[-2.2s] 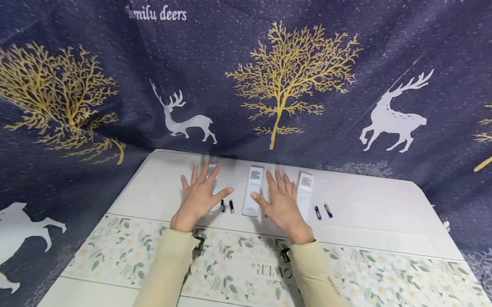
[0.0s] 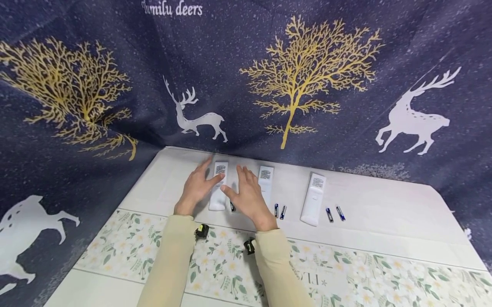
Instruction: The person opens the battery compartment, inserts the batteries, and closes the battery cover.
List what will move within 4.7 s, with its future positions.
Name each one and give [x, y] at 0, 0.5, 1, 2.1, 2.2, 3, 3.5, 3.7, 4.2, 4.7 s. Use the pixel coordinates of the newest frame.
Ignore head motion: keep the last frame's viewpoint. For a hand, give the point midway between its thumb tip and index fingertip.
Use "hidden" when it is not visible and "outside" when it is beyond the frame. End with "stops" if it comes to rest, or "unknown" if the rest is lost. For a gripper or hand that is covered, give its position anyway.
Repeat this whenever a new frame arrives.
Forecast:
white remote control: [219, 186] [219, 186] [220, 185] [216, 174] [216, 171] [220, 170] stops
left hand: [215, 165] [218, 175] [216, 177] [210, 164] [209, 161] [209, 150] stops

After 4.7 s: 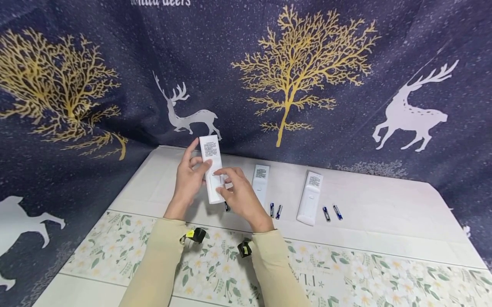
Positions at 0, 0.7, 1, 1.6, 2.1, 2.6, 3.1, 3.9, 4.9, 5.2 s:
white remote control: [212, 170] [209, 168] [208, 168] [208, 168] [207, 168] [203, 166] [200, 166] stops
white battery cover: [215, 186] [213, 185] [212, 185] [213, 183] [218, 185] [221, 189] [224, 201] [220, 217] [221, 232] [222, 233]
left hand: [202, 149] [197, 149] [197, 148] [196, 148] [195, 148] [192, 147] [187, 147] stops
right hand: [215, 182] [213, 181] [212, 181] [213, 179] [218, 178] [221, 182] [223, 195] [218, 211] [218, 226] [219, 228]

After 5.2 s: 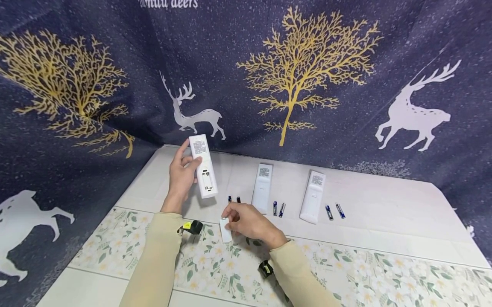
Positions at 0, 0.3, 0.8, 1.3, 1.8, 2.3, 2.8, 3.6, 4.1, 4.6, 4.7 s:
right hand: [223, 225] [224, 226] [224, 226] [227, 210] [226, 198] [229, 188] [225, 197] [226, 204] [228, 205] [228, 200] [228, 198]

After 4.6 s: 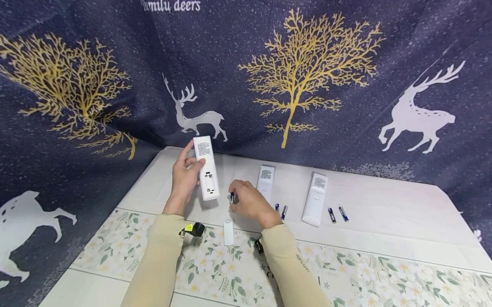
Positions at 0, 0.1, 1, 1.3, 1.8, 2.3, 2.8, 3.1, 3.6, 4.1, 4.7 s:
white remote control: [207, 168] [207, 168] [205, 168] [205, 168] [205, 168] [206, 168] [207, 168] [210, 169] [215, 169] stops
blue and silver battery: [232, 198] [232, 197] [227, 205] [227, 207] [228, 195] [228, 189] [227, 185] [225, 181] [221, 182] [219, 184] [218, 186]
left hand: [196, 149] [196, 150] [194, 149] [194, 149] [194, 149] [195, 150] [197, 149] [200, 150] [205, 150] stops
right hand: [230, 201] [230, 200] [227, 206] [228, 209] [228, 200] [226, 187] [226, 183] [224, 178] [220, 179] stops

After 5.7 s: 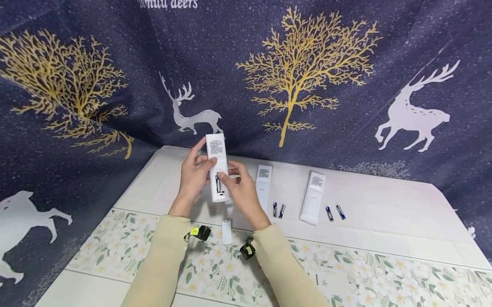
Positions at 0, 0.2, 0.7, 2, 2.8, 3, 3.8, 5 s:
right hand: [223, 167] [222, 167] [222, 168] [223, 164] [222, 166] [223, 165] [231, 168] [241, 192]

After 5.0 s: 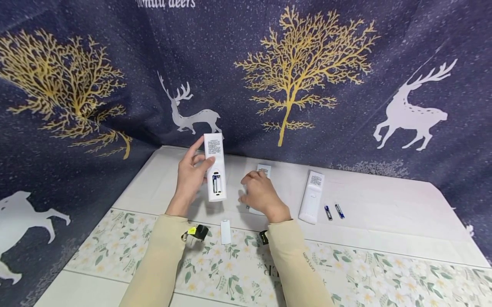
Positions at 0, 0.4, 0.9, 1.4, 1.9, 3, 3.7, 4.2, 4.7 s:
blue and silver battery: [248, 207] hidden hidden hidden hidden [238, 197] [234, 179] [227, 179] [220, 182]
right hand: [239, 191] [241, 199] [246, 202] [247, 202] [248, 203] [240, 198] [234, 181] [228, 181] [221, 186]

